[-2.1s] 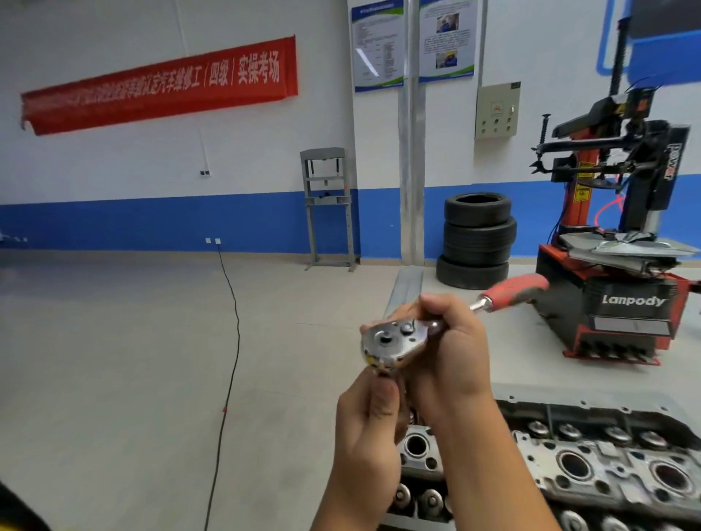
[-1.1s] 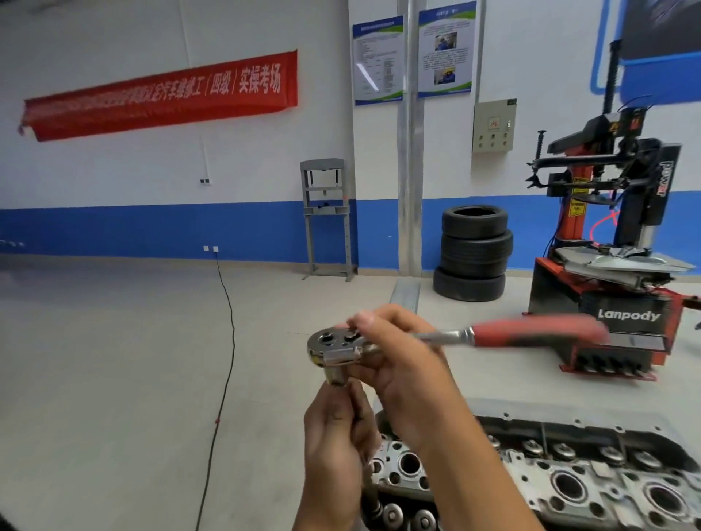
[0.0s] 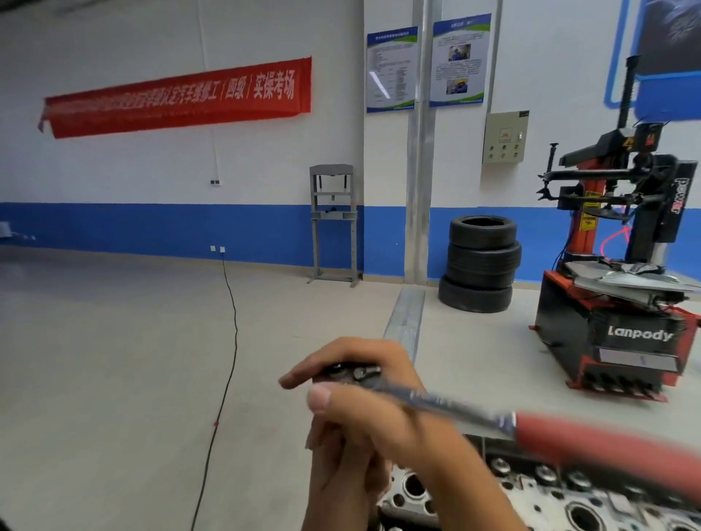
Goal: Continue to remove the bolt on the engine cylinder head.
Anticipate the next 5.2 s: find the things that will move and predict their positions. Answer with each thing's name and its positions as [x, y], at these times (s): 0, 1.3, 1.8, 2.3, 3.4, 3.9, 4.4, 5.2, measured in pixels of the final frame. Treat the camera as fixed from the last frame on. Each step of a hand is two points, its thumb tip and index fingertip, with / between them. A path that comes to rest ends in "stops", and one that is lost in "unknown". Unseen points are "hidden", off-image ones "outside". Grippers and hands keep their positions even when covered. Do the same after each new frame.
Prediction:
ratchet wrench with red handle: hidden hidden [540, 446] [510, 413] [425, 370] [429, 350] [445, 364] [491, 374]
chrome extension bar with socket bit: hidden hidden [388, 440] [365, 453] [354, 453] [363, 444] [371, 440] [369, 432]

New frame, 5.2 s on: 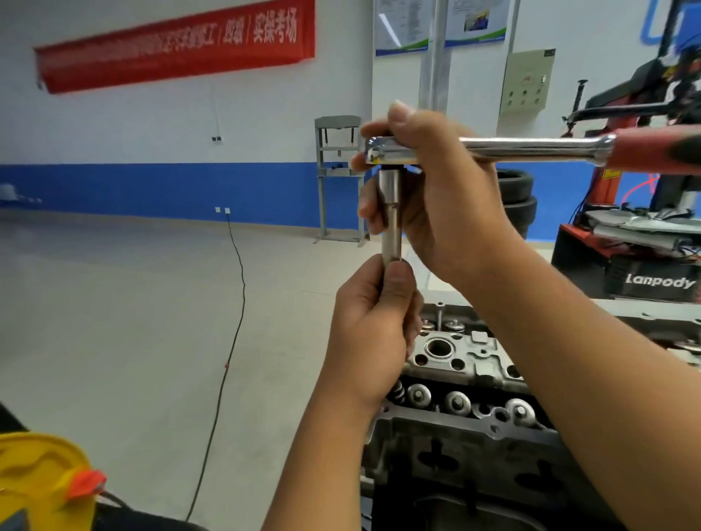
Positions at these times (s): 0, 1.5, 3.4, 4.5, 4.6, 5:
ratchet wrench with red handle: [559, 149] [579, 144] hidden [675, 209] [673, 207] [609, 337]
chrome extension bar with socket bit: [391, 268] [392, 281] [393, 299] [389, 284] [376, 285] [375, 289]
left hand: [404, 264]/[417, 299] [395, 278]/[419, 289] [405, 315]/[427, 301] [406, 305]/[414, 291] [398, 303]/[401, 292] [382, 299]/[402, 280]
right hand: [391, 118]/[368, 144] [430, 72]/[375, 143] [374, 144]/[394, 195] unknown

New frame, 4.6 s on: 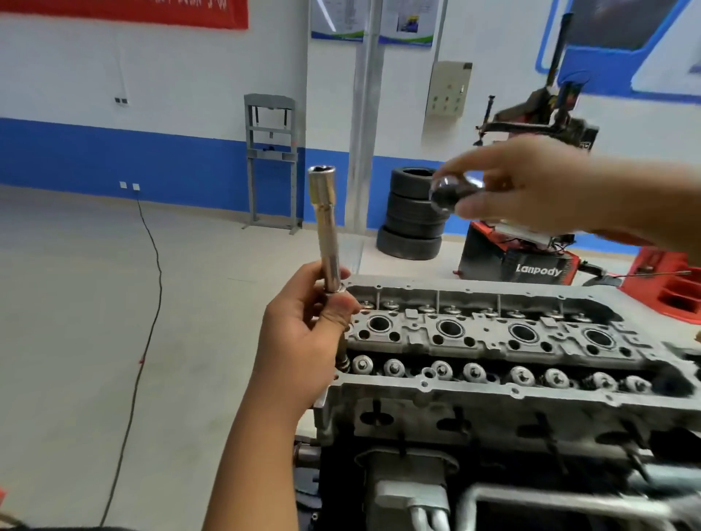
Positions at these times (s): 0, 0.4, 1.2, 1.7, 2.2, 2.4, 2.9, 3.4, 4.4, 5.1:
ratchet wrench with red handle: [548, 214] [505, 308] [528, 304] stops
left hand: [350, 284]/[352, 275] [335, 281]/[352, 264] [341, 282]/[361, 264] [334, 284]/[358, 271] [368, 296]/[363, 277] [335, 283]/[361, 283] [339, 287]/[351, 268] [337, 282]/[351, 264] [331, 283]/[352, 273] [350, 294]/[334, 280]
right hand: [469, 215]/[442, 186] [432, 295]/[422, 291] [312, 255]/[305, 255] [322, 231]/[308, 260] [315, 254]/[327, 246] [319, 254]/[324, 243] [326, 239]/[314, 244] [322, 238]/[310, 238] [327, 233]/[314, 232] [323, 244]/[311, 241]

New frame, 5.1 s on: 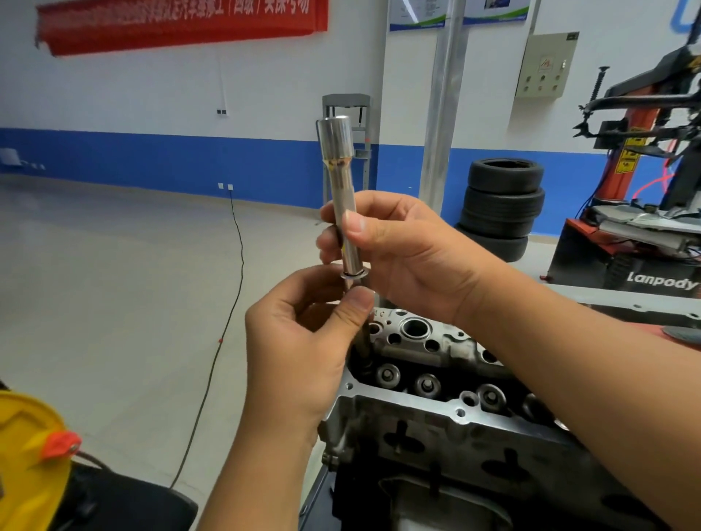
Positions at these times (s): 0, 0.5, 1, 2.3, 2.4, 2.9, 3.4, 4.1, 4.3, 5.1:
chrome extension bar with socket bit: [350, 257] [344, 259] [356, 254] [363, 253] [363, 251] [360, 256] [354, 252] [362, 250] stops
left hand: [368, 288]/[354, 271] [382, 306]/[359, 289] [379, 268]/[369, 281] [393, 324]/[376, 281] [394, 319]/[386, 280] [374, 320]/[369, 278] [381, 307]/[368, 269] [363, 278]/[386, 256] [382, 301]/[370, 265] [381, 298]/[373, 269]
right hand: [339, 226]/[323, 222] [332, 240]/[316, 234] [341, 223]/[321, 222] [340, 229]/[336, 218] [343, 230]/[338, 212] [350, 237]/[357, 231] [342, 252]/[345, 250] [343, 250]/[346, 229] [339, 250]/[347, 236] [344, 250]/[347, 242]

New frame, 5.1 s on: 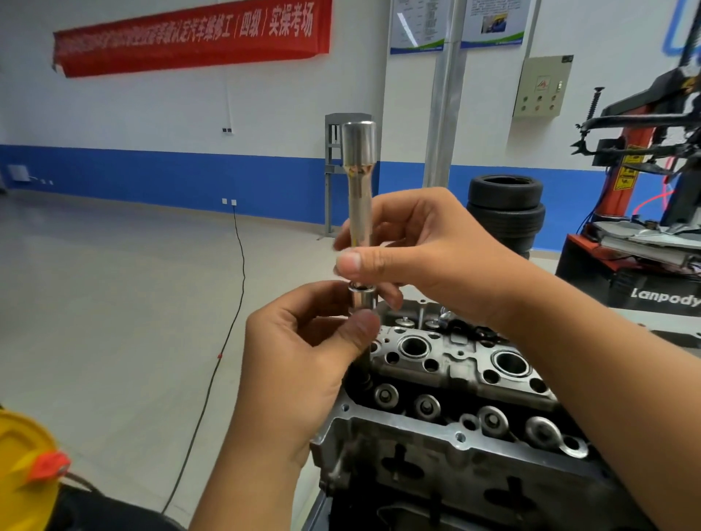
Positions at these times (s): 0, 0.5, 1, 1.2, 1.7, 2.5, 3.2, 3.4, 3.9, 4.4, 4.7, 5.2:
left hand: [378, 316]/[370, 286] [387, 318]/[366, 275] [374, 288]/[367, 261] [361, 292]/[369, 271] [366, 289]/[377, 279] [365, 287]/[389, 280] [380, 311]/[366, 290] [383, 310]/[366, 297] [374, 315]/[371, 297] [373, 313]/[371, 293] [350, 281]/[381, 287] [355, 296]/[380, 287]
right hand: [340, 267]/[343, 259] [344, 258]/[351, 257] [337, 250]/[348, 250] [348, 238]/[335, 242] [344, 228]/[335, 251] [329, 238]/[343, 260] [339, 245]/[365, 243] [339, 243]/[363, 240] [355, 247]/[349, 251] [353, 243]/[348, 248] [342, 244]/[353, 254] [353, 234]/[344, 248]

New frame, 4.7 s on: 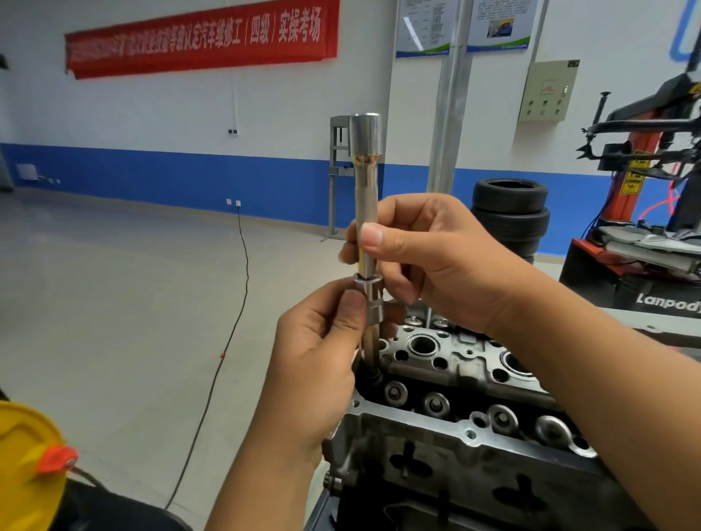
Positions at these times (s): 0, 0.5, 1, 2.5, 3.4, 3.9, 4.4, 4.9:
chrome extension bar with socket bit: [368, 257] [372, 257] [367, 258] [370, 256] [365, 261] [376, 262] [342, 264] [356, 258]
left hand: [362, 277]/[393, 283] [367, 292]/[392, 284] [373, 287]/[389, 288] [405, 308]/[381, 289] [393, 314]/[382, 300] [391, 301]/[380, 290] [316, 275]/[327, 273] [368, 238]/[367, 231]
right hand: [356, 241]/[365, 251] [366, 231]/[356, 246] [361, 238]/[354, 247] [356, 234]/[341, 253] [358, 225]/[354, 242] [375, 217]/[365, 237] [345, 247]/[319, 282] [382, 255]/[368, 260]

